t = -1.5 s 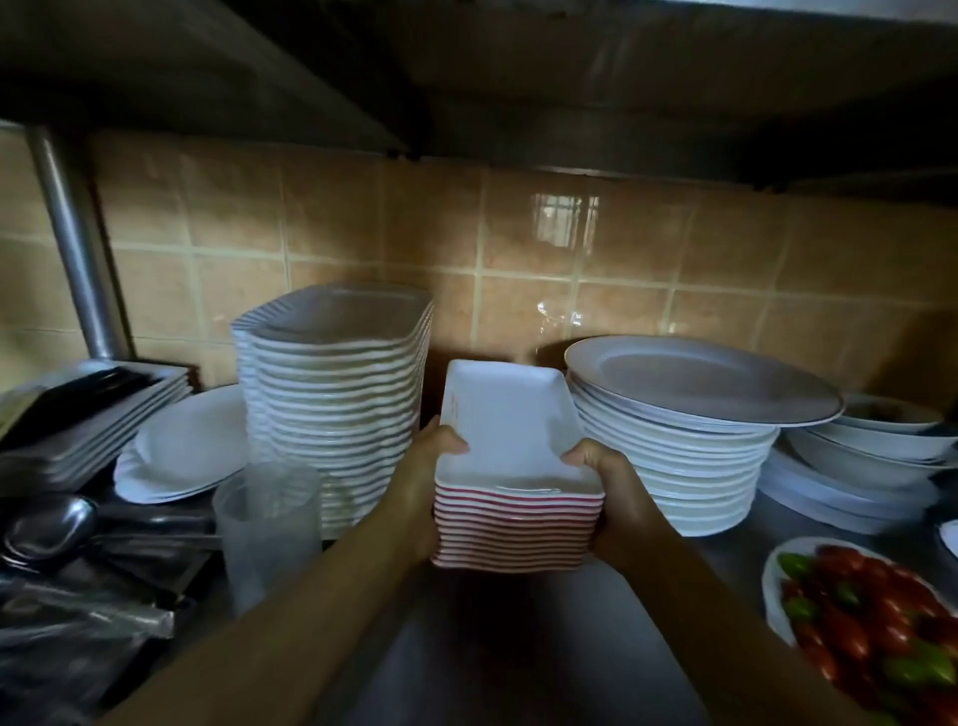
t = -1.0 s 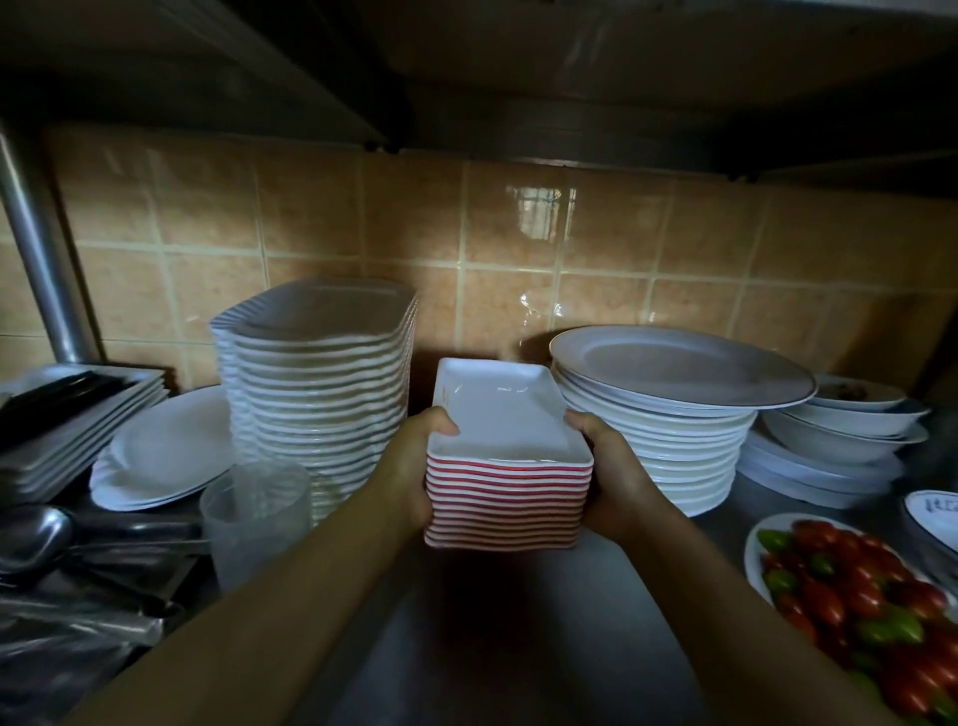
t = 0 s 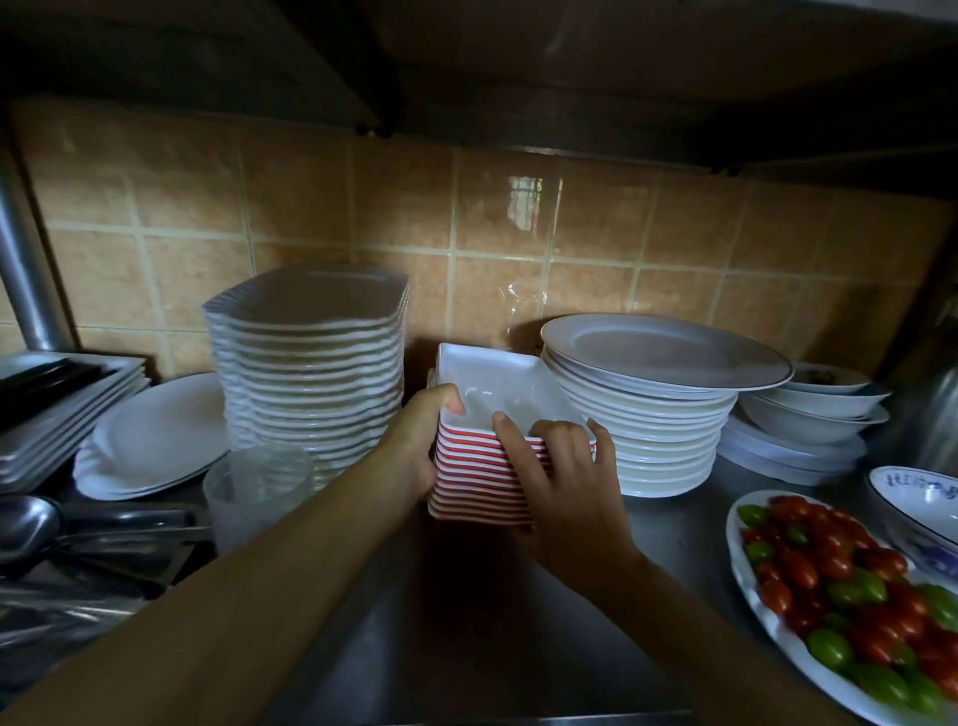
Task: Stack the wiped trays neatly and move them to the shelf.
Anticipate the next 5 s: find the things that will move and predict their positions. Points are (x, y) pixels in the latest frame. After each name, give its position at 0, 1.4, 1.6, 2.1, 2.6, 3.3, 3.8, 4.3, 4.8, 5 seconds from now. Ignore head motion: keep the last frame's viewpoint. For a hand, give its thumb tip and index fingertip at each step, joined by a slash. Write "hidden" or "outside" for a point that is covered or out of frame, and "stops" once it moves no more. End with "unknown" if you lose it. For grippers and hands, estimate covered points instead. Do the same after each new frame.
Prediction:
stack of red-and-white rectangular trays: (498, 434) (484, 420) (484, 418) (479, 410) (483, 410) (483, 422) (466, 483) hidden hidden hidden
left hand: (466, 413)/(489, 403) (483, 523)/(470, 376) (480, 484)/(470, 393) (450, 444)/(454, 385) (445, 455)/(454, 401) (455, 503)/(432, 383) (256, 652)/(192, 478) unknown
right hand: (494, 508)/(512, 414) (491, 497)/(510, 389) (499, 497)/(508, 389) (493, 478)/(497, 384) (501, 467)/(493, 393) (479, 496)/(499, 392) (277, 651)/(315, 468) unknown

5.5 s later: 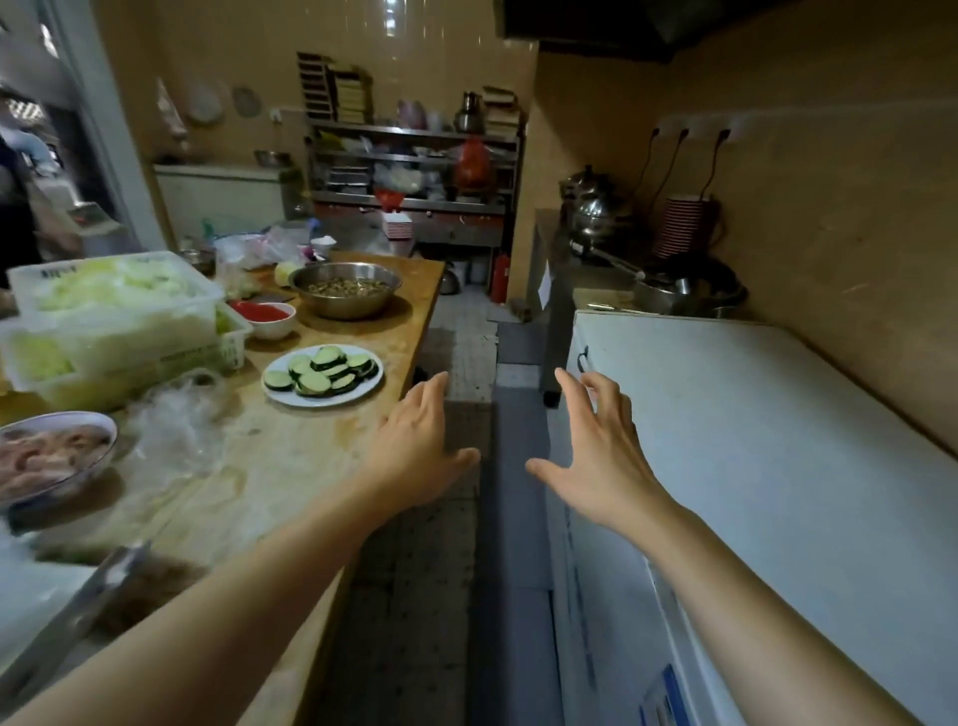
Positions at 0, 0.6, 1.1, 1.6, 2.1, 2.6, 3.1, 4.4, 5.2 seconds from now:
left hand: (482, 445)/(442, 360) (483, 310)/(460, 266) (488, 257)/(471, 228) (485, 225)/(472, 205) (481, 211)/(467, 197) (445, 206)/(430, 197) (414, 206)/(401, 204) (403, 221)/(397, 229) (406, 225)/(395, 218)
right hand: (520, 455)/(557, 360) (503, 314)/(520, 267) (498, 262)/(509, 228) (493, 230)/(503, 206) (488, 214)/(492, 197) (452, 208)/(453, 193) (421, 208)/(421, 199) (414, 223)/(408, 221) (415, 223)/(407, 218)

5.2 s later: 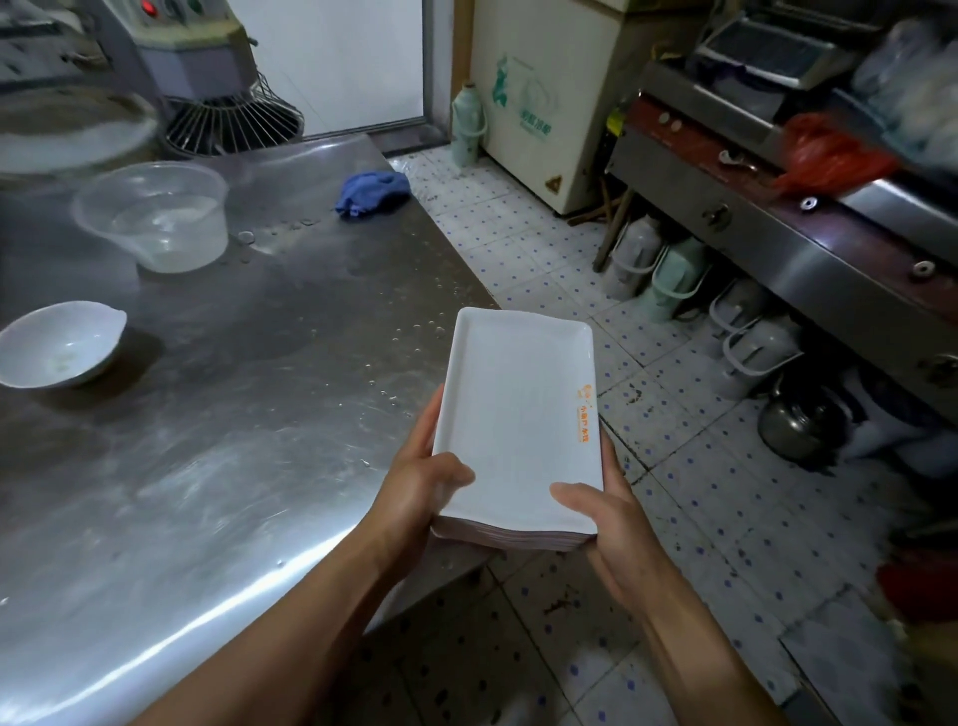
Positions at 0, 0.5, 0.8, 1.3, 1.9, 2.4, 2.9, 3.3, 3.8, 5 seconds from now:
stack of red-and-white trays with orange logo: (519, 427) (455, 301) outside hidden hidden hidden hidden hidden hidden hidden
left hand: (469, 476)/(474, 388) (365, 426)/(342, 246) unknown
right hand: (546, 491)/(558, 413) (507, 409)/(527, 285) (187, 414)/(181, 136) unknown

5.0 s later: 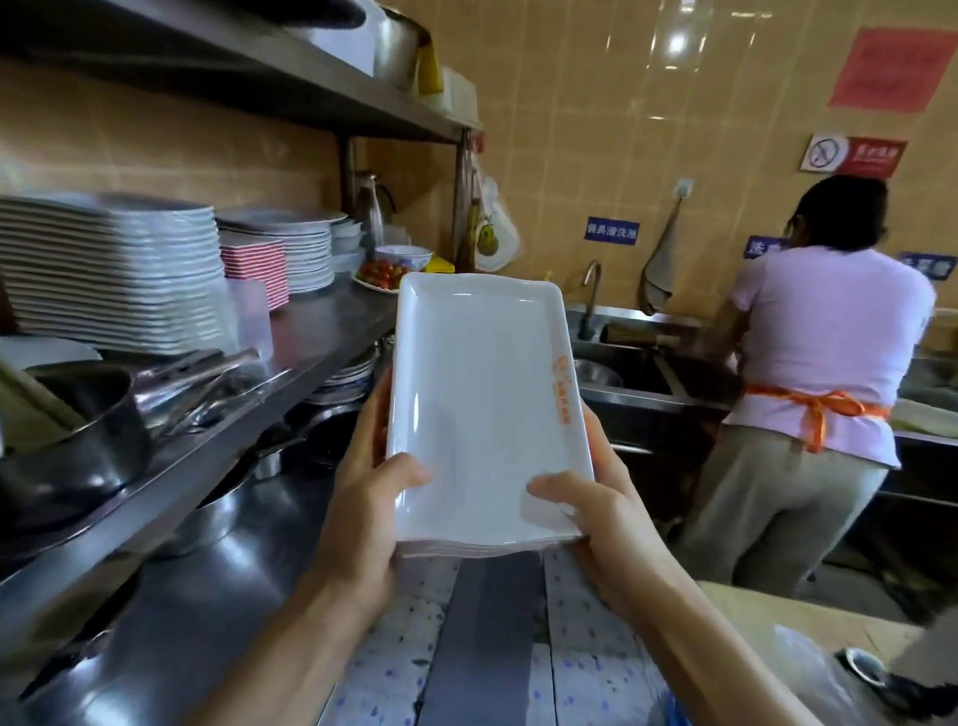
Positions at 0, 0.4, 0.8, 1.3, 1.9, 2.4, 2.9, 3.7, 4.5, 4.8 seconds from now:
stack of red-and-white trays with orange logo: (484, 415) (436, 317) (426, 269) (356, 238) (288, 210) (286, 211) (299, 208) (292, 209) (259, 209) (254, 212)
left hand: (428, 475)/(427, 367) (415, 352)/(394, 292) (416, 295)/(391, 251) (349, 253)/(323, 219) (278, 213)/(256, 192) (268, 211)/(277, 209) (267, 206)/(273, 205) (308, 239)/(272, 169) (264, 253)/(240, 202) (261, 255)/(234, 200)
right hand: (532, 493)/(537, 382) (474, 359)/(463, 294) (454, 300)/(437, 257) (385, 258)/(364, 227) (312, 210)/(287, 202) (295, 200)/(281, 204) (326, 236)/(313, 175) (303, 242)/(293, 189) (282, 245)/(265, 187) (279, 243)/(258, 188)

